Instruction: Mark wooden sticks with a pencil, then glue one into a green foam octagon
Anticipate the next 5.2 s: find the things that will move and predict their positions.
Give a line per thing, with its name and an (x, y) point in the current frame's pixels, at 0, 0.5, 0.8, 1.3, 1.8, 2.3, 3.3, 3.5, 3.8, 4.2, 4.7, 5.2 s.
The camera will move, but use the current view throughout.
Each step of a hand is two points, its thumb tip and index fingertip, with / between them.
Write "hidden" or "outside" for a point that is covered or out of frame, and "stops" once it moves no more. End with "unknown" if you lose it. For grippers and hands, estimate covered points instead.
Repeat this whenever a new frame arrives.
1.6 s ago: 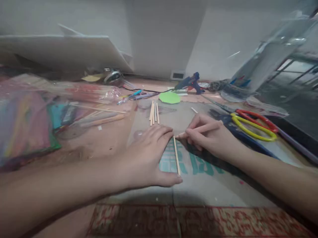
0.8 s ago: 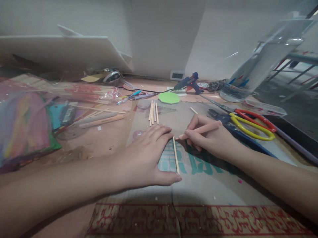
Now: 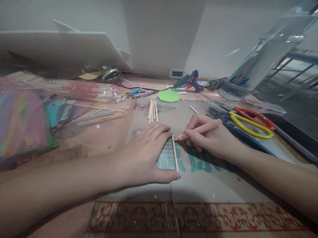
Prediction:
pink pencil: (200, 130) (202, 137) (203, 138) (204, 143) (204, 146) (203, 145) (203, 148) (203, 152) (203, 150) (203, 151) (203, 147) (202, 137)
left hand: (180, 176)/(173, 137) (178, 177)/(172, 136) (180, 176)/(172, 137) (180, 177)/(171, 136) (179, 177)/(171, 136) (179, 178)/(171, 136) (176, 174)/(178, 140) stops
right hand: (182, 131)/(183, 136) (182, 140)/(185, 151) (182, 142)/(189, 154) (182, 150)/(191, 158) (183, 155)/(185, 166) (183, 152)/(192, 161) (183, 158)/(186, 166) (184, 163)/(186, 172) (184, 162)/(184, 170) (183, 163)/(184, 170) (181, 158)/(190, 163) (183, 144)/(189, 153)

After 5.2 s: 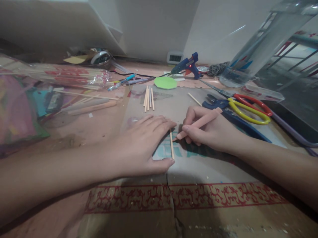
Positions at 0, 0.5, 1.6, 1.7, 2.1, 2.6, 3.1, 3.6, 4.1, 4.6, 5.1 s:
pink pencil: (199, 124) (199, 122) (198, 120) (198, 118) (200, 117) (197, 120) (198, 115) (196, 115) (208, 109) stops
left hand: (172, 159)/(176, 129) (171, 160)/(175, 127) (172, 159)/(175, 120) (172, 160)/(174, 120) (172, 160)/(174, 120) (173, 163)/(168, 123) (174, 164)/(169, 123) (175, 166)/(172, 123) (175, 165)/(171, 122) (176, 165)/(172, 119) (175, 165)/(171, 122)
right hand: (179, 131)/(186, 139) (178, 127)/(185, 135) (179, 123)/(181, 132) (179, 120)/(181, 130) (181, 119)/(184, 128) (179, 122)/(181, 132) (179, 116)/(181, 124) (178, 116)/(180, 127) (187, 107)/(186, 114) (187, 104)/(188, 108) (190, 104)/(177, 110)

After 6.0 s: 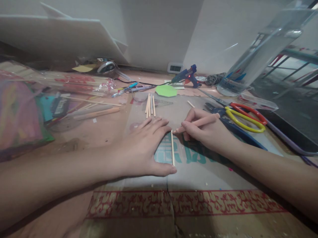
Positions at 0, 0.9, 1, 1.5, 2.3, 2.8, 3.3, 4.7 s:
right hand: (181, 122)/(187, 132) (181, 122)/(187, 129) (182, 122)/(188, 128) (182, 120)/(185, 128) (180, 123)/(187, 129) (180, 122)/(187, 130) (178, 125)/(185, 135) (179, 128)/(181, 139)

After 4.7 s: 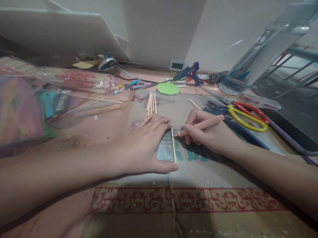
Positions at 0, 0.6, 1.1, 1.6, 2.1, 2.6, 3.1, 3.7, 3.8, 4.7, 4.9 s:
pink pencil: (200, 126) (201, 129) (202, 132) (202, 135) (202, 136) (203, 135) (203, 135) (203, 137) (203, 137) (203, 141) (202, 136)
left hand: (177, 169)/(170, 128) (178, 169)/(171, 129) (177, 169)/(170, 129) (178, 169)/(170, 128) (178, 169)/(171, 127) (178, 169)/(171, 128) (177, 169)/(170, 127) (175, 169)/(172, 127) (174, 168)/(172, 127) (174, 162)/(167, 124) (175, 162)/(168, 126)
right hand: (181, 126)/(183, 137) (180, 131)/(188, 147) (180, 135)/(191, 148) (180, 138)/(191, 152) (179, 141)/(189, 154) (180, 138)/(190, 151) (180, 139)/(191, 152) (180, 142)/(192, 153) (180, 142)/(190, 152) (179, 149)/(189, 150) (179, 141)/(190, 150)

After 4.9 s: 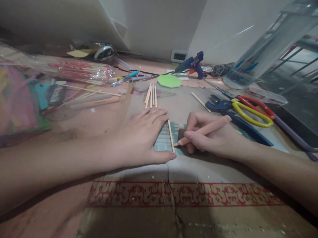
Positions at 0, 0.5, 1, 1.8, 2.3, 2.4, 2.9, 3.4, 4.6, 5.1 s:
pink pencil: (204, 130) (204, 132) (204, 132) (202, 138) (201, 133) (202, 132) (202, 129) (203, 128) (199, 123) (200, 123)
right hand: (180, 136)/(191, 145) (180, 137)/(191, 151) (180, 139)/(189, 150) (179, 150)/(186, 155) (178, 138)/(189, 152) (178, 138)/(188, 151) (178, 132)/(188, 147) (178, 130)/(187, 146) (176, 126)/(181, 133) (177, 125)/(183, 132)

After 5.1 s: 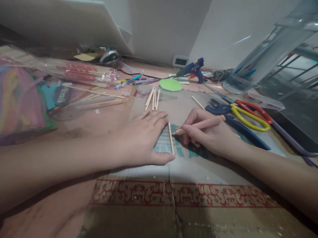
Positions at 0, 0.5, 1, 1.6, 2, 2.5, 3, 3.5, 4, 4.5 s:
pink pencil: (200, 126) (205, 123) (205, 124) (206, 133) (205, 137) (205, 138) (203, 131) (203, 130) stops
right hand: (178, 127)/(183, 134) (187, 118)/(179, 123) (186, 125)/(177, 126) (183, 135)/(189, 147) (183, 142)/(188, 156) (183, 145)/(188, 158) (181, 135)/(187, 147) (181, 133)/(185, 147) (180, 132)/(184, 146) (180, 131)/(183, 143)

